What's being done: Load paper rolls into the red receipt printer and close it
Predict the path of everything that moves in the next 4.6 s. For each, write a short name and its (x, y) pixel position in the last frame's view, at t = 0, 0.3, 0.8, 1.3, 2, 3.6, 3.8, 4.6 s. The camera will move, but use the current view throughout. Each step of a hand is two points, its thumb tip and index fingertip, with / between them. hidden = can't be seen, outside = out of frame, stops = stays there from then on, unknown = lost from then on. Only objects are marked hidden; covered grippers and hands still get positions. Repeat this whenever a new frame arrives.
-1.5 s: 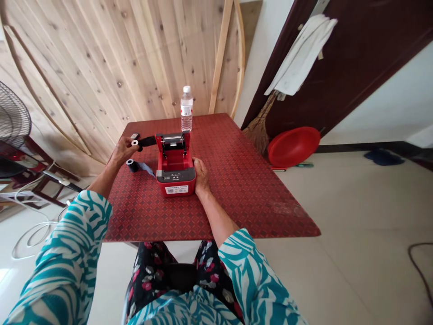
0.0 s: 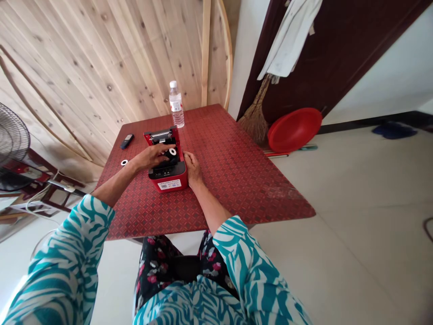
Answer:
black paper roll with white core: (170, 153) (169, 159) (167, 161) (165, 163) hidden hidden hidden (167, 162)
left hand: (167, 161)/(175, 154) (165, 162)/(172, 157) (169, 159)/(173, 159) (167, 164)/(170, 163) (166, 171)/(171, 170) (151, 170)/(152, 169) unknown
right hand: (186, 154)/(181, 153) (186, 155)/(181, 153) (186, 154)/(182, 153) (187, 146)/(183, 147) (187, 134)/(175, 139) (191, 153)/(182, 154) stops

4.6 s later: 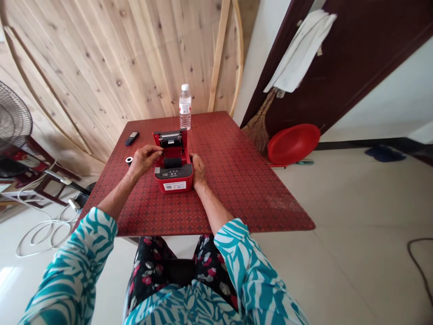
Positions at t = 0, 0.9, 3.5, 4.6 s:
black paper roll with white core: (173, 162) (172, 161) hidden (137, 154)
black paper roll with white core: (130, 162) (130, 162) (141, 156) (172, 163)
left hand: (161, 154)/(162, 153) (168, 161)/(174, 162) (140, 160)/(146, 153) (171, 165)/(174, 168)

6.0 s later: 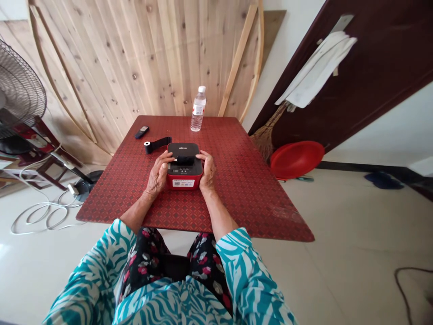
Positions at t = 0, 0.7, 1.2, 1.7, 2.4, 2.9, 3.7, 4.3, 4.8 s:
black paper roll with white core: hidden hidden hidden (184, 161) (184, 159) (183, 159) (147, 141) (148, 158) (148, 158)
left hand: (163, 162)/(172, 158) (168, 164)/(167, 158) (167, 165)/(166, 157) (168, 163)/(166, 158) (181, 160)/(187, 160) (182, 158)/(188, 157) (152, 147)/(146, 136) (142, 156)/(139, 148) (149, 147)/(144, 142)

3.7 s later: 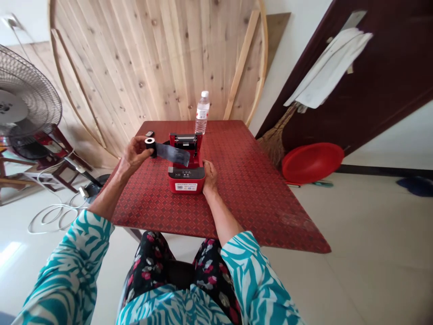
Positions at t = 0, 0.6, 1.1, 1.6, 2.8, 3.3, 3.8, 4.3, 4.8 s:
black paper roll with white core: (152, 151) (152, 151) (149, 147) (147, 162) (185, 162) (187, 164) hidden hidden hidden
black paper roll with white core: (150, 146) (152, 162) stops
left hand: (154, 152)/(149, 141) (146, 160)/(143, 152) (153, 151)/(149, 147) (146, 160)/(151, 158) (188, 163)/(189, 164) (188, 165)/(190, 167) (189, 172)/(190, 173) (178, 172)/(177, 159) (180, 180)/(177, 165)

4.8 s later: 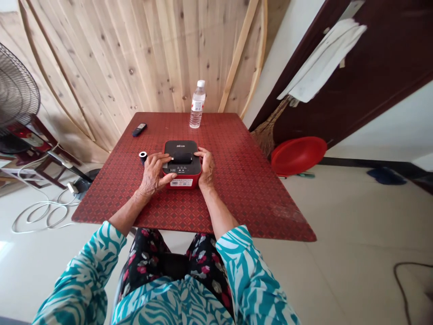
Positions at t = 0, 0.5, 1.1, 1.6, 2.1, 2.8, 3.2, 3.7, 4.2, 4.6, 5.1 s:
black paper roll with white core: hidden hidden hidden hidden hidden hidden (182, 159) (182, 159) (180, 159) (180, 156) (177, 145)
black paper roll with white core: (143, 157) (143, 157) (143, 157) (151, 150) (150, 150) (150, 150) (150, 150) (150, 150) (150, 150) (150, 150) hidden
left hand: (176, 176)/(172, 160) (160, 164)/(158, 158) (147, 159)/(141, 148) (152, 157)/(152, 147) (166, 161)/(160, 164) (168, 164)/(161, 165) (166, 163)/(161, 167) (172, 149)/(175, 147) (174, 159)/(182, 161) (173, 159)/(185, 158) (172, 153)/(175, 146)

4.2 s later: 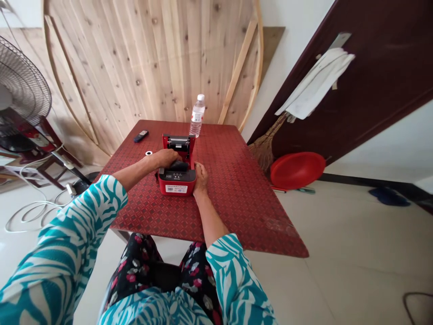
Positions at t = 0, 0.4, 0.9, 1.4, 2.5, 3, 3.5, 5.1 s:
black paper roll with white core: (177, 165) (177, 163) (174, 152) (131, 153) hidden hidden hidden (136, 153)
black paper roll with white core: (149, 154) (149, 154) hidden hidden (149, 155) (146, 151) (160, 153) (176, 165)
left hand: (172, 165)/(179, 168) (171, 165)/(182, 165) (169, 160)/(172, 153) (138, 157)/(131, 155) (149, 160)/(150, 151) (149, 156)/(145, 148) (159, 152)/(166, 149) (178, 176)/(180, 174)

